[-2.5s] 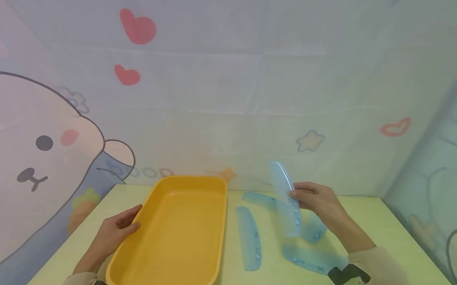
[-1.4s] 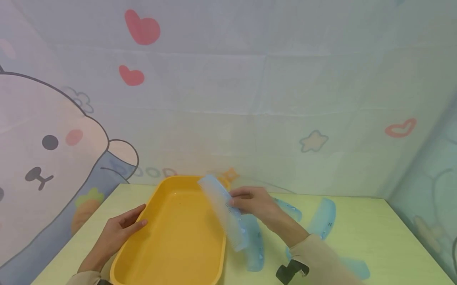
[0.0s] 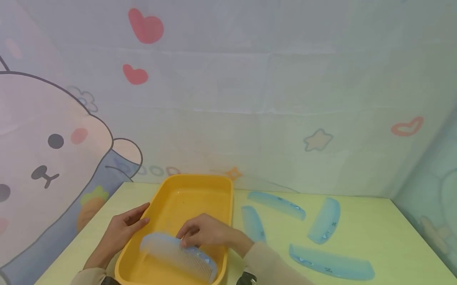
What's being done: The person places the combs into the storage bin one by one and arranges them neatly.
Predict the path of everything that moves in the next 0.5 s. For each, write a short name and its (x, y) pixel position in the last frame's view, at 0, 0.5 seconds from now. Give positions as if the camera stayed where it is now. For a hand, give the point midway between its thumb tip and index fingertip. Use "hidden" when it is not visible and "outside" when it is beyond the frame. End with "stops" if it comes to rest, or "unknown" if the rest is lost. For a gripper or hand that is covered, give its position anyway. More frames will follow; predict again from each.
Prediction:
right hand: (181, 236) (180, 246)

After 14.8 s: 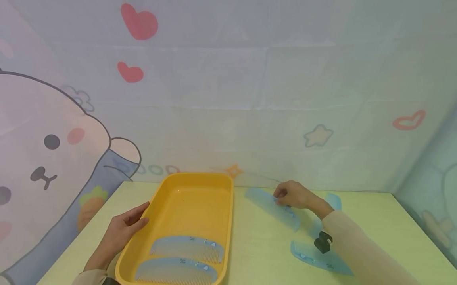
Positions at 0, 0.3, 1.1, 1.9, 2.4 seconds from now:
translucent blue comb: (273, 208) (269, 208) (251, 192) (219, 182) hidden
right hand: (271, 197) (267, 193) (253, 181) (225, 172) unknown

